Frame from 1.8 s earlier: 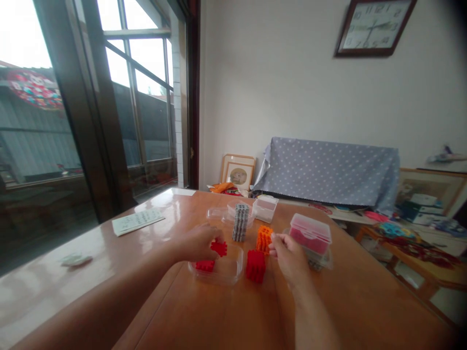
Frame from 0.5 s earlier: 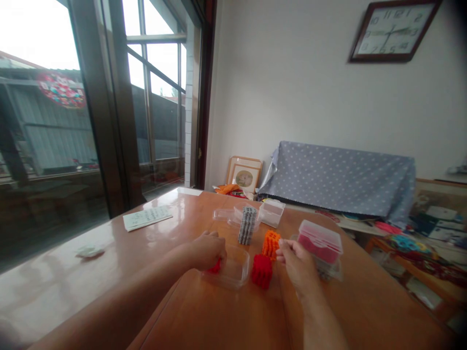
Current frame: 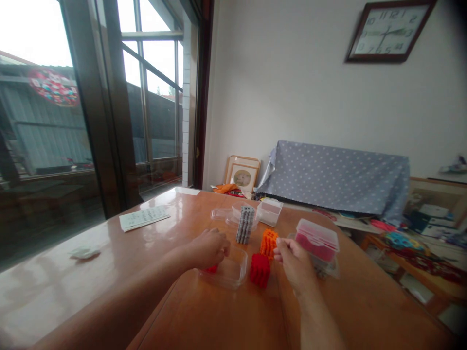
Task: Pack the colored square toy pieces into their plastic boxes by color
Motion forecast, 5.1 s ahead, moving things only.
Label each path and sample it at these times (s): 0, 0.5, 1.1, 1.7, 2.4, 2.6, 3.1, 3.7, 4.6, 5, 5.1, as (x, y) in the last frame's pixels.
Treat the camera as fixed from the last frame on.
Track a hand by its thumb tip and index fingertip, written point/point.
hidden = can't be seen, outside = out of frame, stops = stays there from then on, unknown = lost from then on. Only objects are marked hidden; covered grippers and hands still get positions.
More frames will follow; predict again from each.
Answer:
red square toy piece: (260, 260) (260, 260) (261, 256) (231, 261) (229, 270) stops
red square toy piece: hidden hidden hidden (261, 261) (261, 261) (261, 261) (261, 261) (260, 260) (260, 255) (235, 259) (235, 260)
left hand: (220, 254)/(227, 259) (252, 264)/(258, 253) (259, 271)/(265, 253) (226, 268)/(232, 258) (226, 264)/(229, 263) (225, 260)/(225, 265) (227, 259)/(228, 267) (217, 237)/(216, 241) (213, 243)/(215, 240) (219, 247)/(224, 249) (220, 247)/(225, 251)
right hand: (279, 238)/(276, 244) (280, 237)/(276, 243) (282, 236)/(277, 243) (280, 236)/(276, 243) (280, 237)/(276, 243) (280, 237)/(276, 243) (279, 239)/(275, 244) (260, 272)/(258, 251) (257, 263)/(260, 249) (231, 270)/(235, 251) (231, 271)/(235, 252)

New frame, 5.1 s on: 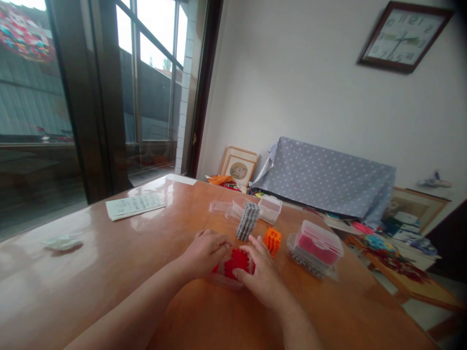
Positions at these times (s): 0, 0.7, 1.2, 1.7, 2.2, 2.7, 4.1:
red square toy piece: (239, 260) hidden hidden (212, 260) stops
red square toy piece: hidden (260, 260) (262, 264) (255, 267) (229, 270) (230, 275) (236, 274)
left hand: (226, 246)/(231, 251) (230, 253)/(235, 257) (233, 257)/(239, 262) (220, 244)/(226, 243) (205, 243)/(209, 238) stops
right hand: (236, 271)/(239, 251) (250, 256)/(247, 253) (255, 261)/(251, 264) (248, 265)/(241, 263) (237, 267)/(225, 273) (236, 275)/(223, 284) (235, 256)/(234, 258)

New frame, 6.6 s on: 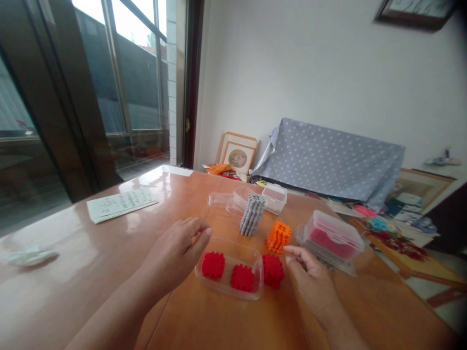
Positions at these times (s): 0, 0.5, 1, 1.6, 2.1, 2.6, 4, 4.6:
red square toy piece: (272, 263) (272, 263) (272, 265) (273, 260) (247, 272) hidden (210, 273) (210, 273)
red square toy piece: hidden hidden hidden hidden hidden (271, 270) (271, 260) (241, 276)
left hand: (212, 229)/(209, 237) (216, 240)/(219, 237) (207, 247)/(211, 249) (209, 242)/(212, 241) (223, 268)/(230, 272) (226, 275)/(232, 280) (204, 242)/(209, 243) (203, 246)/(209, 247)
right hand: (290, 257)/(285, 250) (277, 278)/(273, 252) (276, 280)/(273, 254) (275, 276)/(275, 253) (248, 290)/(249, 264) (260, 277)/(258, 263) (275, 273)/(274, 254) (248, 291)/(246, 265)

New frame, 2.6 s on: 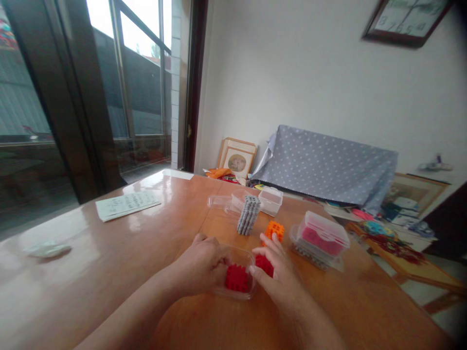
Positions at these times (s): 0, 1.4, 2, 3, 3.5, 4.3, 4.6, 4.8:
red square toy piece: (264, 263) (263, 254) (236, 267) (237, 276) stops
red square toy piece: hidden hidden hidden (265, 264) (265, 264) (264, 261) (266, 261) (266, 254)
left hand: (223, 266)/(228, 271) (204, 238)/(208, 239) (203, 241)/(208, 242) (220, 266)/(224, 274) (227, 272)/(228, 281) (209, 246)/(217, 249) (208, 245)/(216, 247) (206, 243)/(213, 244)
right hand: (254, 269)/(253, 258) (267, 266)/(267, 250) (243, 281)/(242, 259) (277, 254)/(273, 251) (276, 252)/(273, 248) (269, 273)/(267, 252) (270, 273)/(269, 258) (270, 265)/(271, 252)

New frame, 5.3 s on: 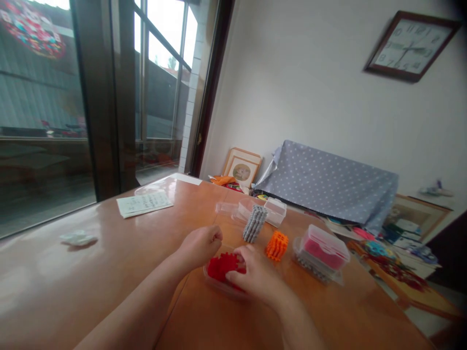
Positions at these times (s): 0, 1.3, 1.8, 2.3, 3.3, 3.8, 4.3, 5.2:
red square toy piece: hidden (269, 271) (270, 269) (265, 264) (248, 277) (248, 277) (248, 277) hidden
red square toy piece: hidden hidden hidden hidden (269, 272) (270, 270) (273, 261) (248, 276)
left hand: (215, 241)/(218, 244) (218, 244)/(223, 248) (218, 245)/(223, 248) (221, 248)/(227, 250) (229, 261)/(232, 265) (221, 245)/(226, 249) (221, 245)/(226, 248) (225, 255)/(231, 258)
right hand: (231, 276)/(233, 261) (275, 275)/(274, 257) (274, 282)/(270, 266) (262, 277)/(263, 258) (277, 268)/(275, 258) (271, 282)/(269, 265) (275, 271)/(276, 259) (265, 276)/(264, 261)

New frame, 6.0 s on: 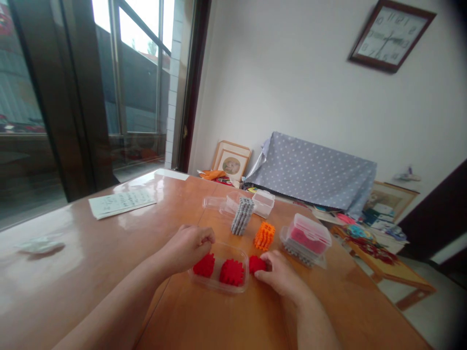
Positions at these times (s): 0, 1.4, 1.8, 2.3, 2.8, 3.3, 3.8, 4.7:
red square toy piece: (258, 262) (226, 271) (233, 271) stops
red square toy piece: hidden hidden (256, 268) (257, 266) (257, 253) (227, 253) (204, 257) (203, 262)
left hand: (205, 244)/(211, 247) (195, 239)/(200, 240) (196, 238)/(200, 241) (196, 239)/(200, 241) (195, 238)/(199, 240) (194, 236)/(199, 238) (194, 236)/(199, 239) (198, 254)/(204, 241)
right hand: (260, 274)/(261, 266) (213, 264)/(216, 247) (263, 258)/(261, 248) (259, 275)/(259, 269) (258, 261)/(260, 255) (230, 263)/(232, 253) (207, 269)/(211, 260) (245, 251)/(247, 250)

